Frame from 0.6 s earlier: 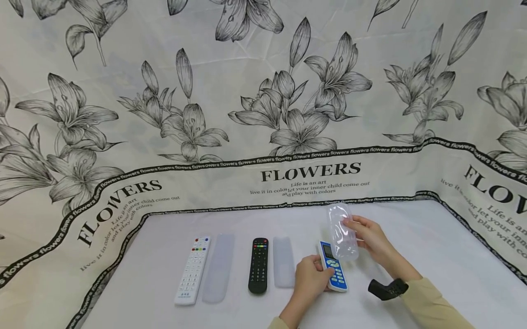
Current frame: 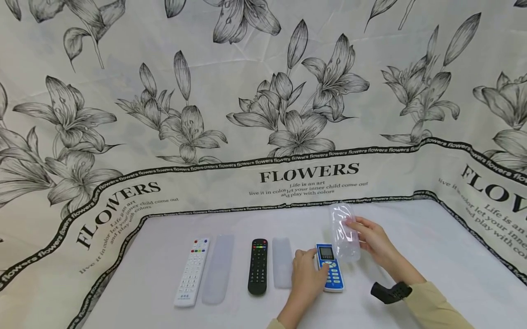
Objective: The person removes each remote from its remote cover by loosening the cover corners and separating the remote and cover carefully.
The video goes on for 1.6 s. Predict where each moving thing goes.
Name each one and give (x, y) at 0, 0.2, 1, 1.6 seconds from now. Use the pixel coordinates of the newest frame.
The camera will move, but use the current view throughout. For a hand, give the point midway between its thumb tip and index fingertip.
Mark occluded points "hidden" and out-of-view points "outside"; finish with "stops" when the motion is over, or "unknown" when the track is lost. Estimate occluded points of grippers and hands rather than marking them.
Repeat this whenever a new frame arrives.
clear silicone remote cover: (344, 233) (343, 232) (341, 235) (350, 242)
left hand: (333, 256) (344, 253) (350, 253) (340, 263)

